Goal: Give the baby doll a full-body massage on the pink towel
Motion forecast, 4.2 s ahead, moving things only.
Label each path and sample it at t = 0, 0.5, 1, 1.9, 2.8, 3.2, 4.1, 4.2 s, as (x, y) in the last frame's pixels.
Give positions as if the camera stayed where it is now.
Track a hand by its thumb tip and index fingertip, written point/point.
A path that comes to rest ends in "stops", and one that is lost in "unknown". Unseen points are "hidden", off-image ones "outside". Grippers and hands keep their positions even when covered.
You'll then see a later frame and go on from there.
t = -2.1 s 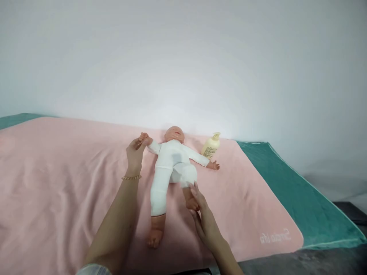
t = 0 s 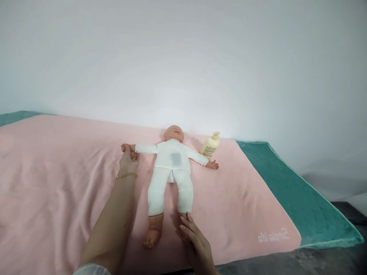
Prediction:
left hand: (128, 144)/(129, 146) (144, 140)/(143, 139) (171, 159)/(171, 154) (124, 145)/(130, 148) (171, 156)/(171, 151) (157, 145)/(155, 140) (131, 141)/(131, 142) (138, 140)/(136, 140)
right hand: (185, 234)/(182, 225) (186, 216)/(180, 207) (183, 174)/(180, 165) (180, 230)/(176, 217) (187, 176)/(186, 162) (190, 198)/(188, 182) (187, 228)/(182, 212) (191, 220)/(185, 205)

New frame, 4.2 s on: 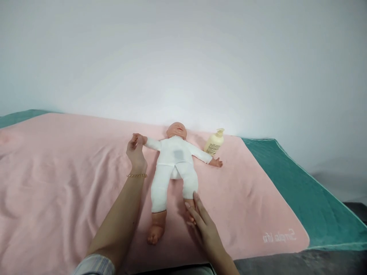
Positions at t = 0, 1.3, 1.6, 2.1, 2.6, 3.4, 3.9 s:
left hand: (141, 137)/(139, 137) (130, 140)/(134, 143) (136, 140)/(136, 141) (171, 153)/(170, 146) (168, 149)/(166, 143) (133, 140)/(132, 141) (172, 153)/(171, 147)
right hand: (194, 218)/(188, 203) (190, 231)/(189, 215) (192, 227)/(190, 212) (193, 181)/(189, 169) (192, 190)/(189, 177) (192, 225)/(188, 213) (192, 180)/(188, 168)

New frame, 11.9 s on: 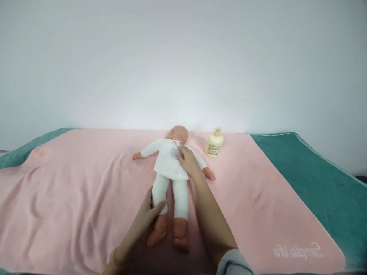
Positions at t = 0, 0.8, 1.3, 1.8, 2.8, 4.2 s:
left hand: (171, 207)/(171, 189) (169, 182)/(174, 177) (169, 171)/(173, 169) (170, 167)/(172, 168) (172, 151)/(174, 149) (169, 151)/(171, 146)
right hand: (177, 152)/(177, 146) (180, 175)/(176, 179) (179, 167)/(175, 173) (179, 167)/(175, 171) (177, 149)/(175, 151) (174, 150)/(174, 146)

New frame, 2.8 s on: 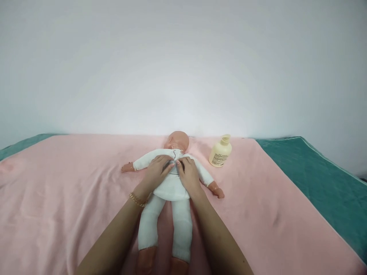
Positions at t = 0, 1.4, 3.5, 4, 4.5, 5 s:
left hand: (173, 163)/(174, 160) (169, 162)/(171, 156) (170, 182)/(170, 186) (169, 176)/(170, 180) (171, 168)/(170, 173) (171, 166)/(172, 162)
right hand: (178, 160)/(176, 163) (175, 162)/(175, 156) (177, 178)/(176, 187) (181, 174)/(175, 182) (176, 170)/(178, 177) (174, 164)/(174, 162)

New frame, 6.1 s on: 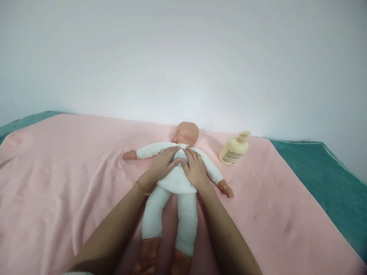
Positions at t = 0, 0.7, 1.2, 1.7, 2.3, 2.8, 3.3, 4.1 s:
left hand: (180, 158)/(181, 148) (177, 186)/(180, 186) (178, 192)/(179, 191) (178, 185)/(181, 182) (177, 171)/(176, 174) (183, 162)/(180, 166) (180, 161)/(181, 153) (180, 160)/(180, 152)
right hand: (183, 158)/(183, 149) (183, 187)/(181, 200) (182, 184)/(183, 197) (184, 177)/(183, 189) (187, 171)/(183, 180) (187, 161)/(185, 169) (187, 157)/(184, 153) (186, 157)/(182, 152)

